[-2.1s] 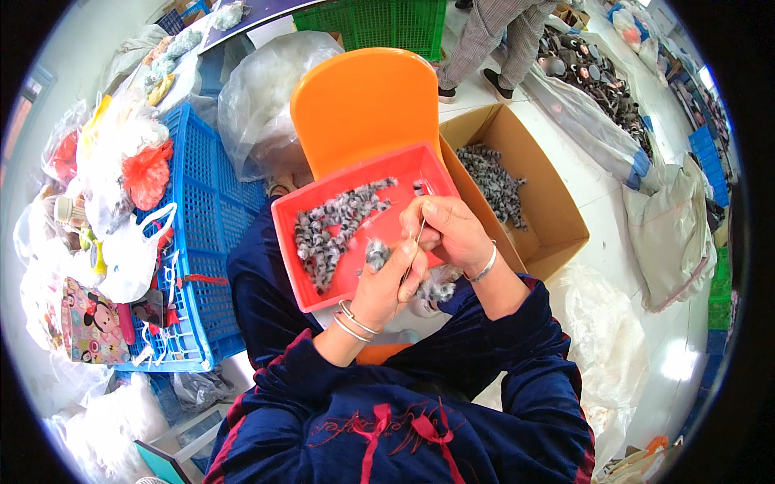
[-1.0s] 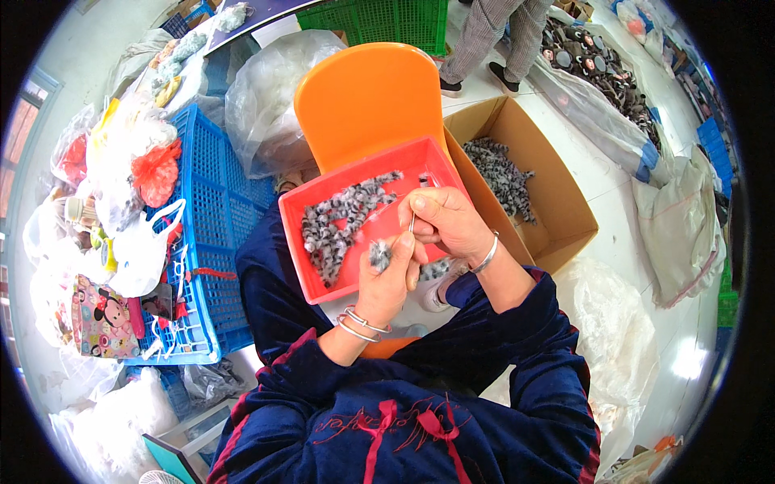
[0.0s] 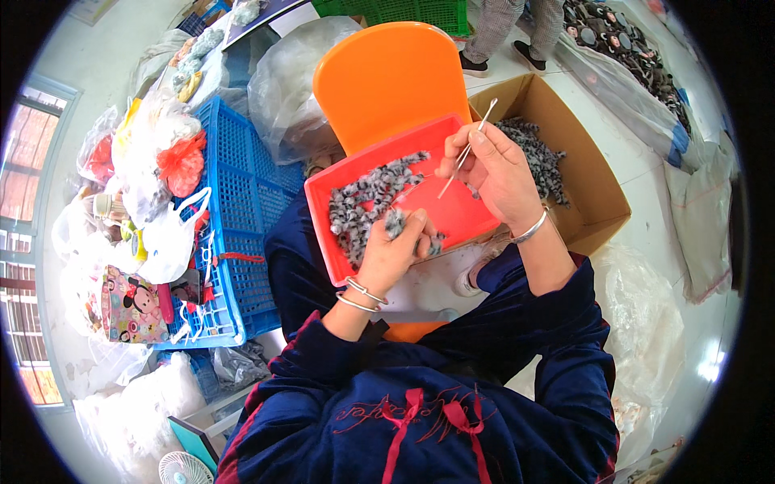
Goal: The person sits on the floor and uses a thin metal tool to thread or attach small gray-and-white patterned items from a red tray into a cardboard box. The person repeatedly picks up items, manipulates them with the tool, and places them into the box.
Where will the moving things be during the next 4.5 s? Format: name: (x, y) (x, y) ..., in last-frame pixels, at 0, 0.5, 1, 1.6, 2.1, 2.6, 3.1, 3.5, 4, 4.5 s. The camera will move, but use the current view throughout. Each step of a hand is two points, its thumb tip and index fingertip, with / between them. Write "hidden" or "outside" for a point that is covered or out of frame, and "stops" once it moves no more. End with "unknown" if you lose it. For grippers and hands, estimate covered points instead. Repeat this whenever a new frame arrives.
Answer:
gray striped plush tail: (396, 225) (408, 208) (397, 230) (387, 228) (380, 236) (366, 240) (403, 215) (409, 213) (409, 192) (413, 191)
thin metal looped needle tool: (467, 149) (421, 180) (446, 158) (419, 199) (419, 205) (441, 191) (426, 199) (422, 204) hidden hidden
left hand: (421, 212)/(430, 234) (416, 219)/(416, 201) (390, 208)/(396, 200) (383, 208)/(388, 198) (390, 214)/(393, 213) (390, 213)/(391, 216) (406, 213)/(407, 216) (410, 212)/(411, 214) (406, 196)/(411, 184) (413, 200)/(406, 164)
right hand: (475, 134)/(458, 143) (418, 192)/(422, 200) (448, 159)/(452, 164) (430, 201)/(433, 197) (431, 208)/(435, 203) (462, 187)/(464, 186) (432, 205)/(430, 201) (427, 207)/(431, 204) (424, 176)/(425, 188) (423, 179)/(424, 194)

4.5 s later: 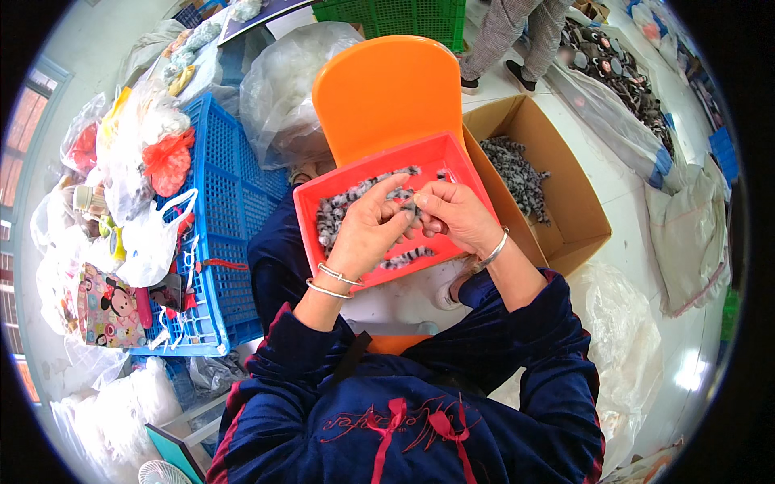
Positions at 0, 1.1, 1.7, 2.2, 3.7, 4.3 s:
gray striped plush tail: (409, 207) (421, 206) (501, 143) (497, 141) hidden hidden
left hand: (408, 216)/(402, 179) (405, 211)/(411, 230) (400, 174)/(401, 181) (403, 215)/(399, 217) (439, 204)/(433, 201) (432, 198)/(419, 190)
right hand: (421, 196)/(419, 211) (430, 188)/(435, 210) (536, 131)/(530, 148) (484, 156)/(490, 170) (501, 148)/(494, 147) (486, 153)/(485, 164)

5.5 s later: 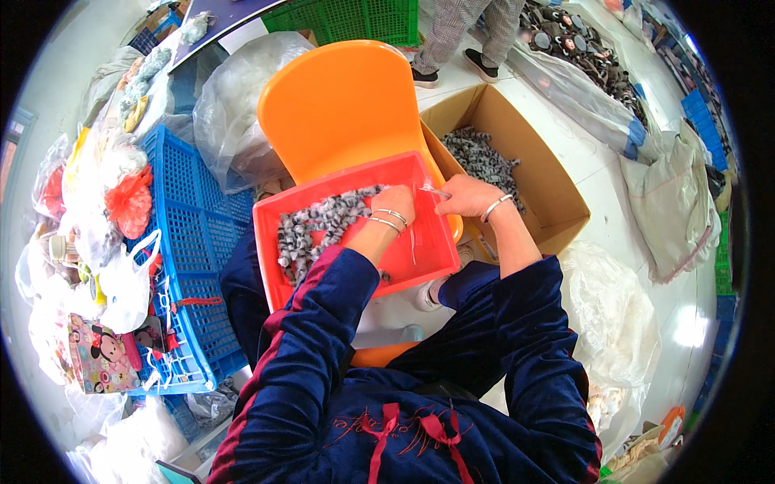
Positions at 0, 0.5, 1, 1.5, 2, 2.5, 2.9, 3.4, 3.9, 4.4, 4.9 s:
gray striped plush tail: (384, 276) (384, 276) (384, 276) (384, 276) (384, 276) (367, 278) (341, 251) (347, 240) (309, 254) (277, 254) (275, 253)
thin metal looped needle tool: (413, 243) (389, 220) (383, 221) (391, 205) (388, 193) (399, 173) (397, 221) (399, 211) (381, 225) (378, 213) (364, 226)
bundle of thin wires with plastic-wrapped end: (434, 191) (407, 176) (400, 172) (416, 165) (416, 166) (419, 156) (400, 182) (410, 176) (392, 190) (395, 196) (393, 220)
left hand: (404, 203)/(401, 203) (384, 208)/(378, 209) (377, 182)/(378, 192) (388, 188)/(388, 203) (384, 206)/(385, 212) (374, 277)/(368, 268) (357, 250)/(351, 252) (350, 255)/(354, 249) (352, 238)/(354, 220) (334, 221)/(336, 218) (325, 217)/(333, 214)
right hand: (439, 210)/(454, 208) (403, 190)/(412, 202) (392, 187)/(387, 199) (406, 185)/(406, 196) (403, 184)/(407, 192) (397, 173)/(397, 180) (391, 212)/(381, 216) (385, 202)/(388, 210) (371, 223)/(363, 223) (379, 217)/(374, 211) (378, 234)/(384, 237)

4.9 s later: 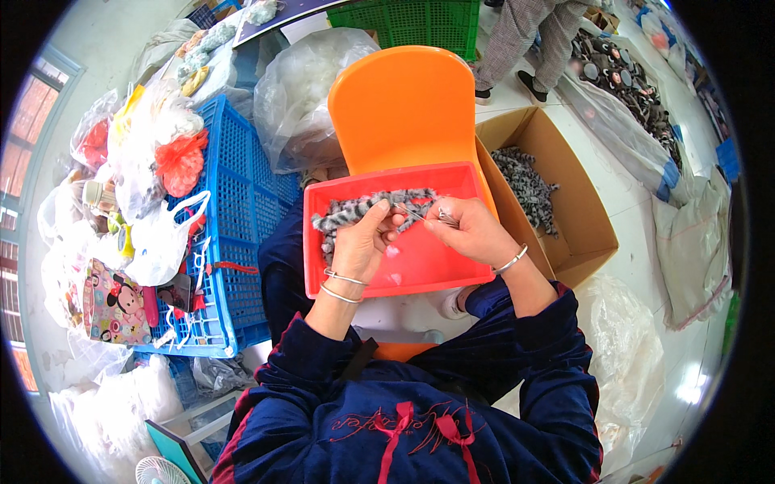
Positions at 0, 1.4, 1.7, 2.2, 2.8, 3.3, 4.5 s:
gray striped plush tail: (351, 217) (350, 214) (353, 215) (352, 227) (361, 224) (357, 228) (377, 216)
thin metal looped needle tool: (418, 218) (424, 224) (421, 222) (420, 221) (419, 228) (415, 246) (430, 204)
bundle of thin wires with plastic-wrapped end: (446, 217) (452, 215) (450, 218) (446, 212) (443, 223) (438, 232) (456, 200)
left hand: (382, 204)/(390, 203) (386, 210)/(395, 211) (385, 205)/(399, 207) (392, 208)/(401, 209) (397, 221)/(396, 226) (398, 240)/(398, 240) (403, 218)/(408, 206)
right hand: (430, 227)/(435, 231) (438, 230)/(440, 237) (437, 230)/(438, 236) (433, 227)/(434, 237) (432, 233)/(434, 241) (424, 248)/(426, 257) (425, 220)/(426, 229)

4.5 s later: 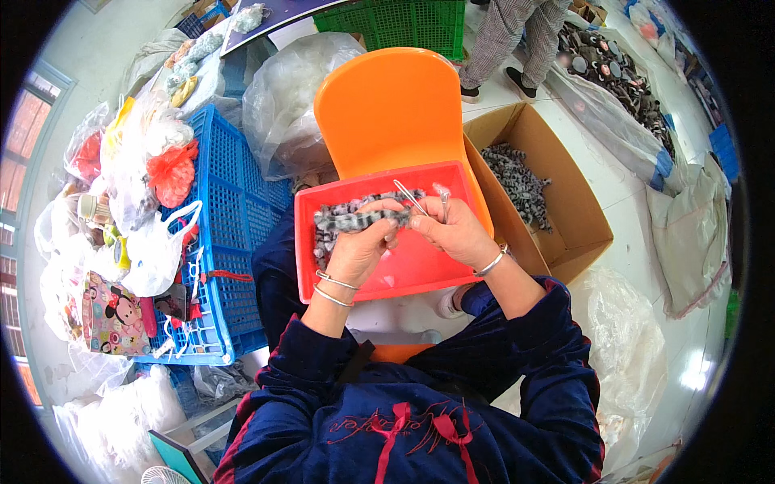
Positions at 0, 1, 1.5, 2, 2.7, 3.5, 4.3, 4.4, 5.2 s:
gray striped plush tail: (363, 220) (364, 226) (364, 225) (353, 194) (349, 198) (366, 190) (379, 204) stops
thin metal looped needle tool: (418, 206) (405, 228) (401, 233) (416, 203) (411, 228) (405, 237) (402, 229) stops
bundle of thin wires with plastic-wrapped end: (443, 200) (420, 245) (418, 248) (438, 212) (442, 229) (433, 225) (423, 222) (423, 222) (427, 212)
left hand: (392, 220)/(396, 208) (396, 222)/(401, 233) (393, 223)/(397, 231) (377, 218)/(384, 211) (373, 222)/(382, 215) (376, 227)/(384, 227) (378, 221)/(381, 234) (378, 223)/(378, 235) (384, 220)/(375, 228)
right hand: (413, 221)/(414, 231) (415, 243)/(415, 236) (415, 245)/(417, 239) (428, 216)/(425, 213) (434, 236)/(433, 233) (412, 237)/(416, 249) (409, 233)/(411, 242) stops

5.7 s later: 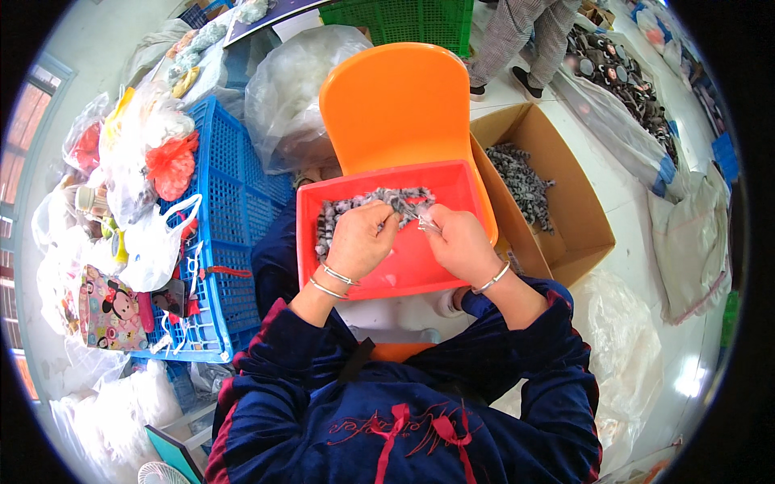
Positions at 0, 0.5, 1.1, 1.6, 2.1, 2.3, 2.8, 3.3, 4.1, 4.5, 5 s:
gray striped plush tail: (397, 203) (389, 198) (378, 198) (352, 207) (371, 217) (364, 228) (356, 212) (372, 219) (380, 226) (382, 216) (382, 215)
thin metal looped needle tool: (418, 219) hidden hidden (413, 221) (422, 220) (419, 219) (414, 214) (421, 205) (428, 201) (430, 201) (427, 206)
bundle of thin wires with plastic-wrapped end: (427, 223) (434, 205) (440, 204) (448, 203) (454, 200) (448, 210) (449, 215) (449, 208) (445, 208) (464, 190) (450, 197)
left hand: (396, 218)/(387, 224) (408, 226)/(402, 231) (404, 225)/(402, 227) (387, 208)/(390, 213) (402, 218)/(407, 213) (411, 225)/(415, 223) (382, 207)/(386, 212) (398, 207)/(399, 208) (407, 212)/(408, 212) (402, 211)/(406, 209) (413, 213)/(414, 209)
right hand: (430, 226)/(430, 223) (419, 217)/(417, 217) (417, 221)/(418, 233) (423, 227)/(429, 236) (430, 222)/(430, 228) (426, 226)/(425, 232) (430, 219)/(431, 214) (429, 213)/(428, 208) (435, 205)/(439, 207) (438, 205)/(438, 206) (432, 211)/(437, 214)

